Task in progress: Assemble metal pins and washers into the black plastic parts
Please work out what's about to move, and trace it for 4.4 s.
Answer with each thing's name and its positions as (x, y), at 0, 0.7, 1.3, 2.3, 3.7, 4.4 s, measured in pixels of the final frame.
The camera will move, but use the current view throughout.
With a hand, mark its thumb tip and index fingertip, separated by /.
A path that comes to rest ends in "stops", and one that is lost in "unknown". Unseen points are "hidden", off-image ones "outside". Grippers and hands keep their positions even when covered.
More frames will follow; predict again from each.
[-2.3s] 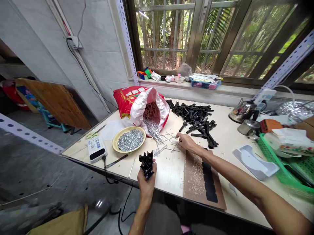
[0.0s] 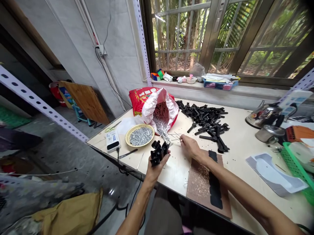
bunch of black plastic parts: (159, 153) (175, 156) (169, 149) (166, 149) (169, 144) (170, 143)
left hand: (170, 156)/(170, 152) (179, 161)/(178, 156) (177, 157)/(177, 153) (174, 151)/(173, 146) (174, 149)/(173, 146) (180, 149)/(177, 148)
right hand: (182, 142)/(180, 140) (179, 143)/(178, 134) (188, 139)/(186, 141) (179, 135)/(180, 138) (179, 134)/(180, 136) (178, 135)/(178, 127)

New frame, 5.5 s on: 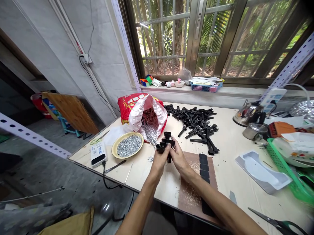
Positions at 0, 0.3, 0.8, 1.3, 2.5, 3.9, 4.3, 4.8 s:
bunch of black plastic parts: (165, 144) (164, 143) (167, 152) (175, 151) stops
black plastic part with metal pin: hidden hidden hidden (189, 148) (189, 175) (179, 167) (183, 163) (199, 175)
left hand: (170, 145)/(168, 139) (171, 143)/(170, 138) (174, 148)/(173, 150) (178, 152)/(173, 146) (163, 156)/(164, 158) (169, 165)/(171, 163) (172, 163)/(172, 163) (165, 181)/(167, 178)

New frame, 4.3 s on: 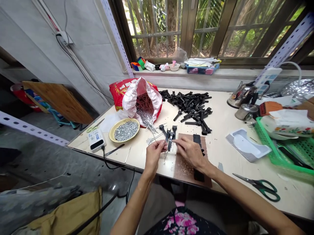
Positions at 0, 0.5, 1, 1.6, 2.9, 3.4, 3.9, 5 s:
black plastic part with metal pin: (177, 142) (191, 151) (184, 153) (175, 154) (207, 156) (205, 164) (206, 163) (231, 143)
left hand: (165, 143)/(166, 143) (160, 159)/(163, 156) (161, 159)/(163, 159) (166, 154)/(167, 154) (172, 150)/(173, 151) (172, 149)/(173, 151) (172, 149)/(174, 150) (191, 148)/(191, 144)
right hand: (179, 146)/(173, 142) (191, 152)/(186, 149) (183, 155)/(178, 152) (175, 155)/(171, 154) (180, 154)/(178, 155) (177, 154)/(177, 153) (178, 153)/(178, 154) (206, 138)/(204, 139)

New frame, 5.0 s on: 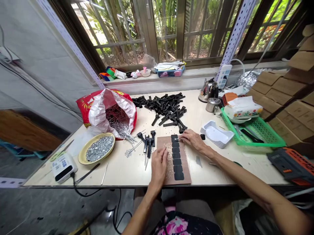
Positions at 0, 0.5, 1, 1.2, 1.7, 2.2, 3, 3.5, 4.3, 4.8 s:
black plastic part with metal pin: (202, 137) (201, 137) (199, 140) (200, 143) (200, 146) (265, 175) hidden hidden hidden hidden
black plastic part with metal pin: hidden hidden hidden hidden hidden hidden (143, 149) (143, 164) (154, 155) (153, 157)
left hand: (166, 152)/(167, 147) (163, 156)/(163, 148) (163, 156)/(164, 148) (163, 156)/(164, 148) (161, 157)/(163, 151) (153, 152)/(149, 151) (140, 158)/(142, 161) (128, 159)/(131, 159) (128, 154)/(130, 152) (125, 156)/(127, 155)
right hand: (181, 138)/(180, 139) (180, 147)/(180, 150) (179, 150)/(179, 152) (180, 148)/(179, 150) (180, 150)/(180, 153) (248, 169)/(242, 166) (162, 164)/(151, 163) (146, 161)/(140, 163) (158, 156)/(153, 154) (158, 159)/(152, 156)

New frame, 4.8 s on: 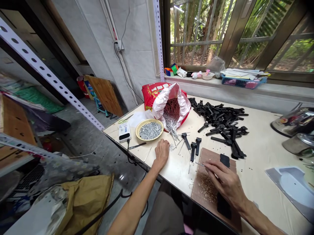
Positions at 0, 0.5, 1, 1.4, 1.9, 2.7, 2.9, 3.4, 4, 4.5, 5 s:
black plastic part with metal pin: (205, 165) (201, 165) (201, 166) (198, 159) (205, 161) (249, 192) (245, 190) (241, 194) (250, 198) (215, 175) (272, 186)
left hand: (168, 145)/(169, 145) (166, 146)/(168, 149) (166, 147)/(167, 147) (189, 155)/(187, 155) (196, 158)/(194, 156) (203, 163)/(201, 162) (203, 164)/(201, 162) (196, 164)/(196, 163) (206, 166)/(203, 165) (205, 162)/(202, 161) (209, 167)/(203, 156)
right hand: (211, 171)/(205, 164) (207, 170)/(200, 164) (207, 171)/(199, 163) (202, 165)/(194, 156) (211, 167)/(201, 159) (210, 169)/(209, 169) (211, 170)/(208, 168) (204, 170)/(203, 171) (212, 173)/(210, 169) (210, 176)/(209, 169) (234, 165)/(230, 164)

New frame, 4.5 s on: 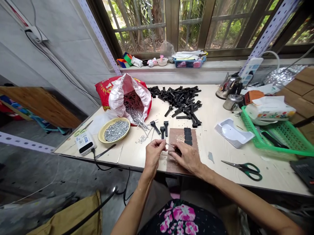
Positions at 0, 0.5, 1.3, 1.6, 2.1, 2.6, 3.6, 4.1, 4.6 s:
black plastic part with metal pin: (177, 148) (212, 139) (218, 130) (216, 141) hidden hidden hidden hidden hidden
black plastic part with metal pin: (162, 133) (162, 133) (162, 133) (162, 133) (162, 133) (162, 133) (183, 146) (182, 146) (167, 143)
left hand: (166, 142)/(165, 142) (171, 144)/(167, 138) (176, 149)/(177, 141) (176, 148)/(177, 141) (169, 147)/(168, 141) (161, 149)/(160, 150) (134, 145)/(137, 146) (134, 146)/(136, 145) (148, 142)/(151, 144)
right hand: (173, 151)/(172, 146) (189, 135)/(187, 135) (198, 139)/(197, 142) (197, 146)/(197, 147) (222, 169)/(219, 169) (250, 188)/(241, 178) (175, 147)/(170, 146) (176, 151)/(171, 148) (162, 144)/(156, 141)

